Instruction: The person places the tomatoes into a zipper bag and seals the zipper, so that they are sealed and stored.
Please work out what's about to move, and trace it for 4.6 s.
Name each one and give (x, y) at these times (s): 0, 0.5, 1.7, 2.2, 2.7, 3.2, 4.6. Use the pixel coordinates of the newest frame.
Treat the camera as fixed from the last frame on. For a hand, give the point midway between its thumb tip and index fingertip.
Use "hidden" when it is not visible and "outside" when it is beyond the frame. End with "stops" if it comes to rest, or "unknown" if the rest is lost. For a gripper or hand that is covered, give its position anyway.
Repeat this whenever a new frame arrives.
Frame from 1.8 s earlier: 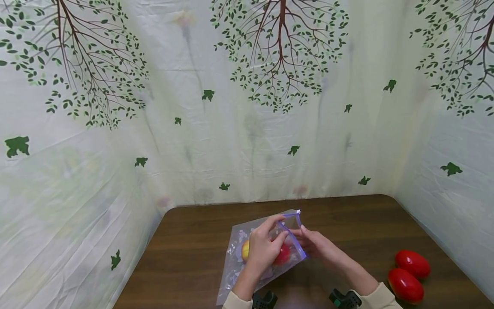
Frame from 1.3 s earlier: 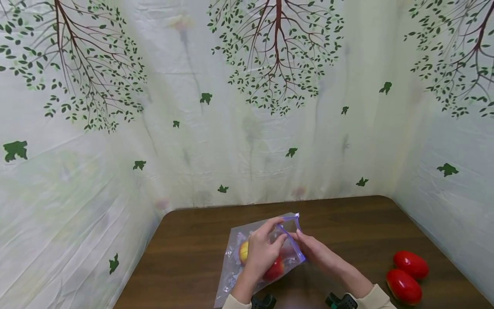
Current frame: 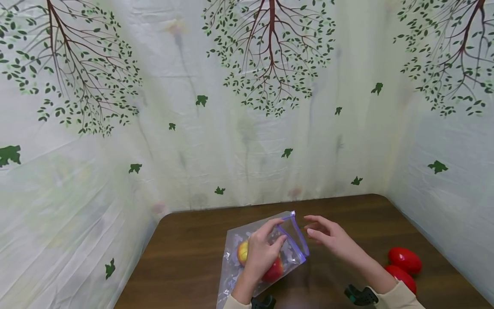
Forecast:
red oval tomato: (401, 280) (401, 280) (401, 280) (401, 280) (401, 280) (401, 280) (392, 286)
right hand: (299, 224) (307, 226) (330, 231) (344, 234) (359, 241) (375, 252) (375, 277)

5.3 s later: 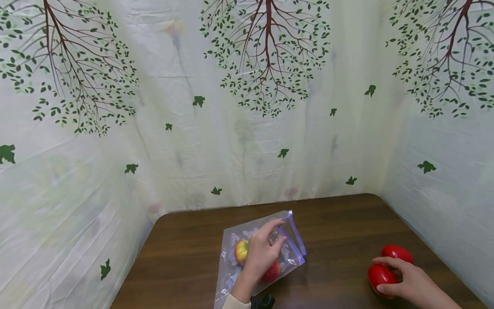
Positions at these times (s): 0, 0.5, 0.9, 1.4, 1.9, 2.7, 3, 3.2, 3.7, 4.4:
red oval tomato: (383, 279) (378, 274) (371, 266) (356, 253) (339, 241) (312, 231) (304, 231) (298, 232) (285, 231) (257, 231)
right hand: (369, 273) (364, 268) (357, 261) (343, 246) (329, 234) (303, 225) (295, 225) (288, 226) (277, 226) (270, 227)

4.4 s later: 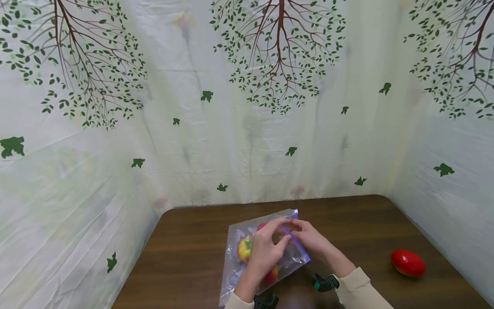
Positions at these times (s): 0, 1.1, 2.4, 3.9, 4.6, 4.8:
right hand: (277, 227) (308, 227) (362, 232) (393, 249) (396, 259) (396, 260)

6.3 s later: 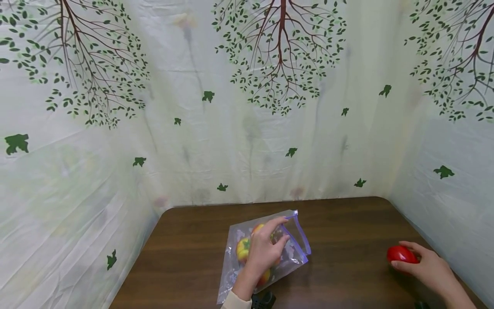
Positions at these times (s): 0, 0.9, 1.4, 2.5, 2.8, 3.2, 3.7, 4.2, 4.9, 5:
red oval tomato: (403, 257) (394, 244) (380, 236) (339, 229) (328, 229) (317, 229) (305, 230) (298, 232) (287, 231) (286, 231)
right hand: (388, 251) (380, 239) (366, 232) (326, 224) (316, 224) (306, 224) (296, 226) (288, 226) (281, 226) (280, 227)

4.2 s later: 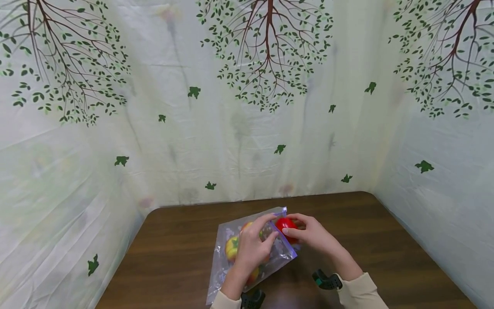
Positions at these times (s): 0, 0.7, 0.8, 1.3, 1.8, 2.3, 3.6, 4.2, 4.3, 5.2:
red oval tomato: (287, 229) (277, 229) (275, 229) (265, 234) (262, 242) (265, 257) stops
left hand: (271, 224) (270, 224) (270, 223) (269, 223) (267, 222) (268, 223) (269, 225) (270, 222) (268, 220) (271, 207)
right hand: (277, 224) (270, 224) (269, 224) (264, 226) (264, 226) (261, 227) (284, 215) (280, 214) stops

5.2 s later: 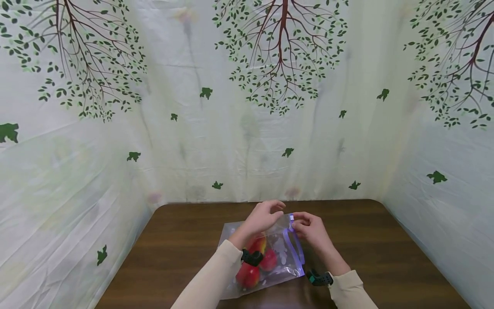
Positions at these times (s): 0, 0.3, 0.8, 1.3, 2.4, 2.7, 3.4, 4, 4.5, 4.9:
right hand: (284, 220) (284, 220) (285, 219) (280, 217) (280, 222) (281, 224) (282, 229) (282, 234) (283, 239) (283, 245)

